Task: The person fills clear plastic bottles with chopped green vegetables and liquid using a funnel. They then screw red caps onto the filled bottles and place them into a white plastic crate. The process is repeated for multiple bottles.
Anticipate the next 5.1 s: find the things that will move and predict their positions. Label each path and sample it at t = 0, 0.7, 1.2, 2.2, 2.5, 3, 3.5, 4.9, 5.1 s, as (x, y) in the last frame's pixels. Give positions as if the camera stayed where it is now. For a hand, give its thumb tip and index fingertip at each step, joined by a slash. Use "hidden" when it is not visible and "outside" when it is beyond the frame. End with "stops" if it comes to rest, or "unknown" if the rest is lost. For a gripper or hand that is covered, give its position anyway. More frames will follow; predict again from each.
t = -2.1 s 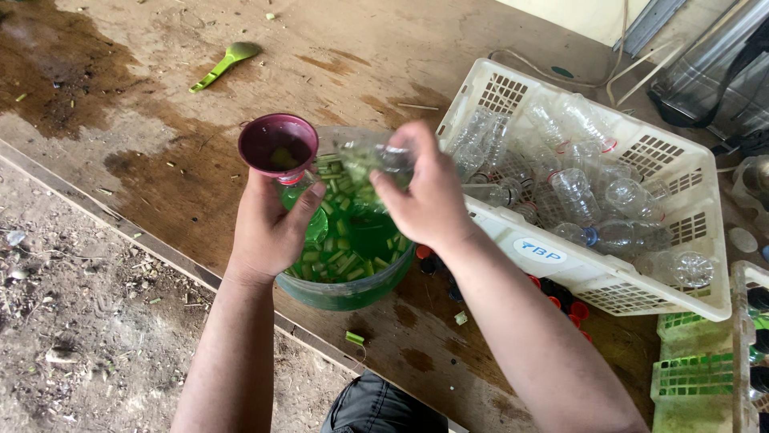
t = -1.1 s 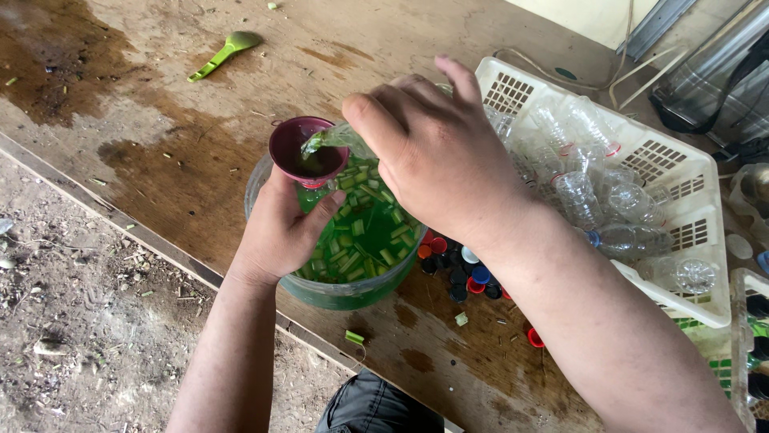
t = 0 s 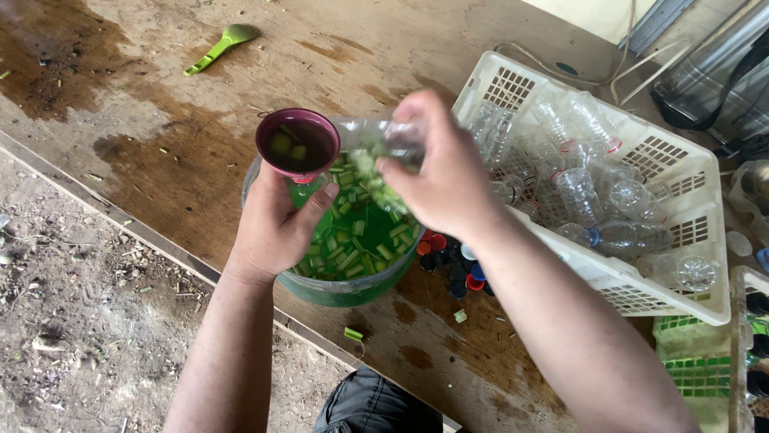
purple funnel: (298, 144) (298, 146) (308, 149) (297, 121) (296, 118) (295, 125) (282, 147) (276, 138) (302, 149)
clear plastic scoop cup: (379, 156) (361, 202) (368, 233) (368, 233) (368, 233) (368, 233) (344, 205) (378, 156) (385, 147)
clear plastic bottle with red neck ring: (306, 198) (306, 199) (308, 204) (314, 204) (315, 205) (311, 204) (296, 199) (293, 190) (311, 197)
left hand: (333, 189)/(315, 138) (333, 191)/(310, 142) (338, 200)/(318, 140) (343, 209)/(312, 140) (343, 210)/(314, 143) (341, 209)/(313, 145) (325, 196)/(293, 139) (323, 185)/(299, 132) (338, 198)/(316, 139)
right hand: (382, 162)/(398, 121) (351, 212)/(377, 155) (308, 186)/(338, 96) (297, 166)/(333, 87) (297, 163)/(339, 82) (294, 172)/(331, 91) (342, 224)/(348, 179) (383, 164)/(390, 142) (399, 158)/(401, 126)

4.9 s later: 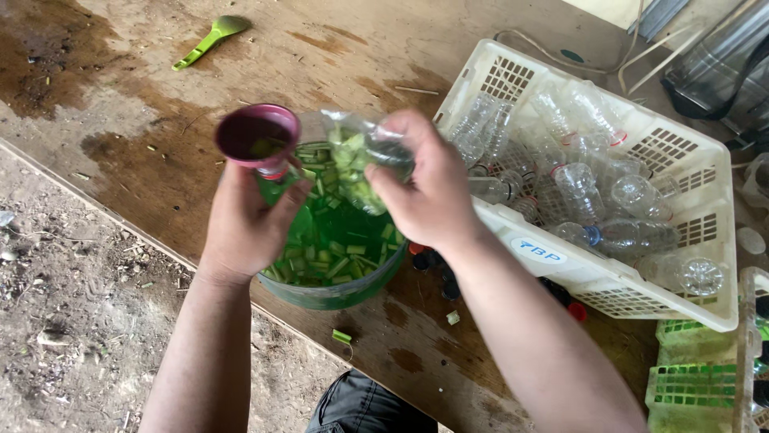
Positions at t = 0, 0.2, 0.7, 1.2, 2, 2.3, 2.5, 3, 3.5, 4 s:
purple funnel: (258, 136) (286, 147) (296, 150) (296, 153) (283, 151) (285, 150) (286, 152) (282, 155) (282, 143) (326, 115)
clear plastic scoop cup: (364, 156) (368, 147) (335, 141) (332, 143) (366, 159) (360, 188) (346, 196) (350, 214) (353, 233) (353, 233)
clear plastic bottle with red neck ring: (276, 190) (296, 197) (301, 200) (300, 201) (292, 198) (292, 200) (292, 202) (291, 208) (294, 203) (301, 197)
left hand: (309, 185)/(282, 130) (324, 199)/(301, 137) (330, 202)/(307, 141) (329, 204)/(305, 138) (321, 201)/(293, 141) (320, 201)/(293, 144) (320, 201)/(294, 143) (317, 212)/(309, 146) (323, 209)/(299, 136) (328, 211)/(307, 166)
right hand: (371, 165)/(379, 141) (386, 158)/(388, 126) (379, 160)/(365, 120) (384, 156)/(366, 120) (377, 174)/(383, 142) (370, 212)/(376, 179) (347, 221)/(358, 164) (277, 198)/(298, 108) (277, 187)/(308, 104) (319, 142)/(355, 91)

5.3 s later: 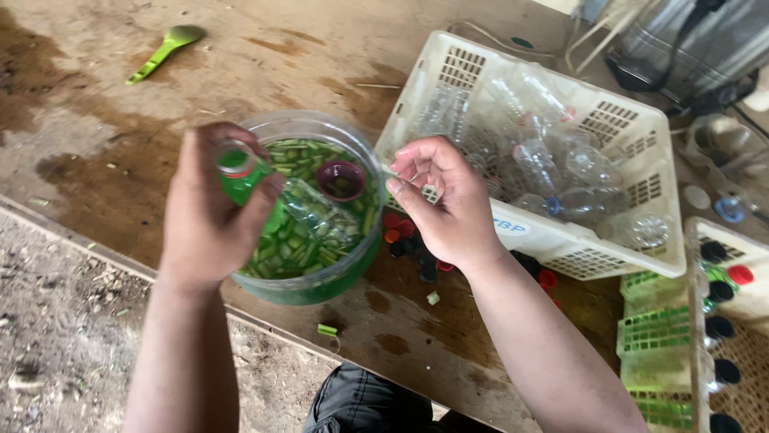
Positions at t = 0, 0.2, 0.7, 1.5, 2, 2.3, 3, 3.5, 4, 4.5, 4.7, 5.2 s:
clear plastic bottle with red neck ring: (249, 183) (260, 167) (491, 288) (491, 312) (520, 328) (525, 331) (514, 335) (518, 340) (526, 354) (514, 357) (514, 345) (530, 353)
red bottle cap: hidden hidden hidden (519, 305) (552, 320) (551, 322) (552, 331) (560, 337) (560, 341) (546, 347) (545, 334) (563, 340)
left hand: (279, 173)/(247, 137) (295, 161)/(252, 105) (510, 308)/(518, 265) (504, 327)/(508, 293) (523, 344)/(532, 290) (532, 348)/(540, 293) (532, 354)/(543, 321) (538, 361)/(544, 328) (556, 372)/(559, 330) (534, 381)/(540, 350) (543, 356)/(541, 325) (549, 382)/(556, 346)
right hand: (392, 187)/(400, 161) (432, 199)/(441, 170) (533, 279)/(545, 267) (512, 312)/(522, 293) (548, 337)/(559, 316) (543, 339)/(562, 325) (547, 347)/(547, 317) (551, 354)/(561, 327) (536, 335)/(571, 343) (523, 338)/(556, 349) (523, 322)/(555, 343) (540, 335)/(569, 351)

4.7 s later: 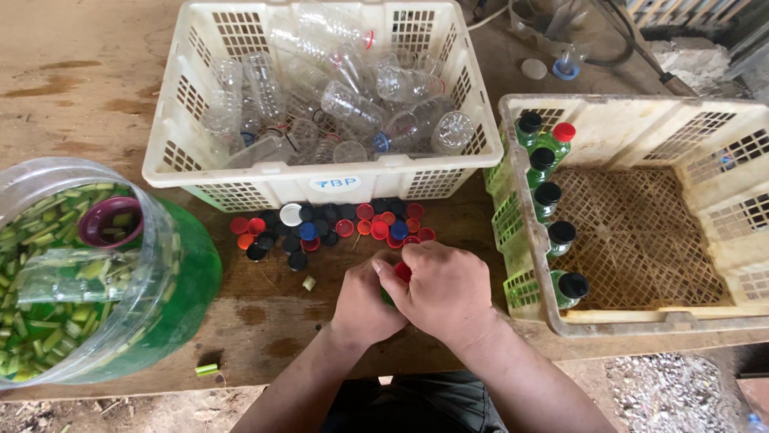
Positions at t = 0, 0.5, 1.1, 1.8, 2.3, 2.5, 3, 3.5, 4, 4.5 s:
clear plastic bottle with red neck ring: (390, 292) (405, 294) (404, 289) (418, 286) (479, 259) (565, 221) (627, 163) (574, 188) (567, 189) (568, 181)
red bottle cap: (402, 272) (419, 270) (419, 272) (431, 267) (513, 244) (607, 200) (634, 138) (568, 164) (576, 164) (578, 167)
left hand: (420, 289)/(408, 261) (429, 312)/(426, 276) (428, 293)/(413, 262) (429, 306)/(426, 251) (476, 288)/(477, 225) (545, 258)/(541, 184) (609, 165)/(625, 130) (567, 157)/(576, 151) (554, 169)/(565, 156) (550, 163)/(568, 141)
right hand: (378, 271)/(415, 276) (392, 276)/(430, 277) (402, 289)/(411, 262) (410, 289)/(424, 255) (469, 267)/(492, 222) (553, 226)/(569, 186) (605, 162)/(613, 142) (550, 182)/(555, 168) (554, 184)/(563, 167) (555, 189)/(576, 148)

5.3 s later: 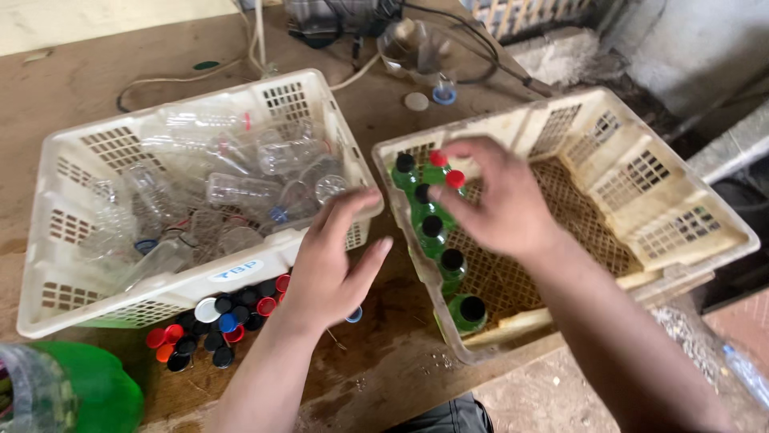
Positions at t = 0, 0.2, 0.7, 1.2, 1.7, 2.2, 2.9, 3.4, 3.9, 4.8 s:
clear plastic bottle with red neck ring: (243, 192) (243, 192) (243, 192) (243, 192) (226, 176) (177, 193) outside outside outside outside
left hand: (385, 243)/(375, 199) (330, 294)/(309, 243) (181, 294)/(157, 263) (199, 218)/(186, 194) (179, 220)/(163, 189) (201, 210)/(143, 174) outside outside outside outside
right hand: (429, 192)/(440, 155) (380, 254)/(383, 211) (308, 224)/(316, 187) (246, 205)/(245, 169) (227, 155)/(228, 128) (213, 170)/(214, 168) (112, 338)/(100, 306) (34, 374)/outside outside outside

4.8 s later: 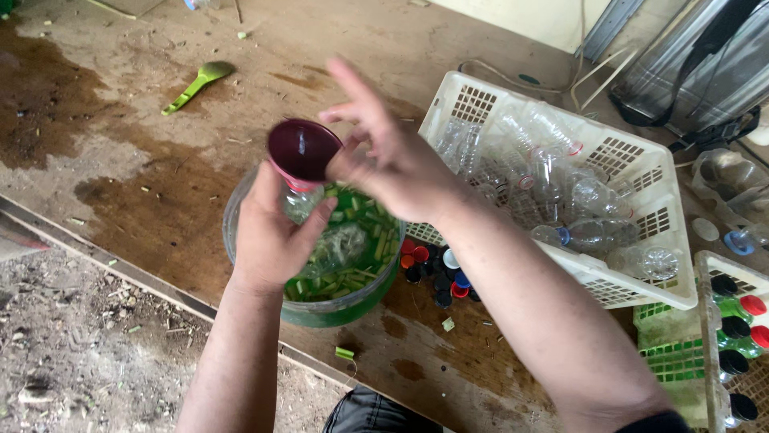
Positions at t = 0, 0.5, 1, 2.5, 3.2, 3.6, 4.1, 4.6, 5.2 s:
purple funnel: (304, 153) (242, 134) (210, 124) (292, 151) (322, 172) stops
clear plastic scoop cup: (336, 249) (316, 248) (321, 234) (375, 157) (373, 156) (375, 155) (368, 152) (362, 154) (348, 164)
clear plastic bottle with red neck ring: (303, 204) (265, 185) (241, 179) (296, 202) (316, 221) stops
left hand: (328, 201)/(301, 152) (292, 177)/(233, 131) (268, 165)/(221, 133) (323, 196)/(291, 141) (343, 220)/(323, 173) (346, 224)/(322, 173) (346, 224)/(323, 167) (345, 223)/(321, 169) (344, 225)/(315, 162)
right hand: (338, 154)/(344, 69) (344, 280)/(311, 229) (340, 256)/(340, 232) (389, 161)/(383, 130) (390, 169)/(373, 141) (405, 168)/(382, 136) (399, 165)/(376, 135) (404, 167)/(372, 133) (392, 173)/(345, 131)

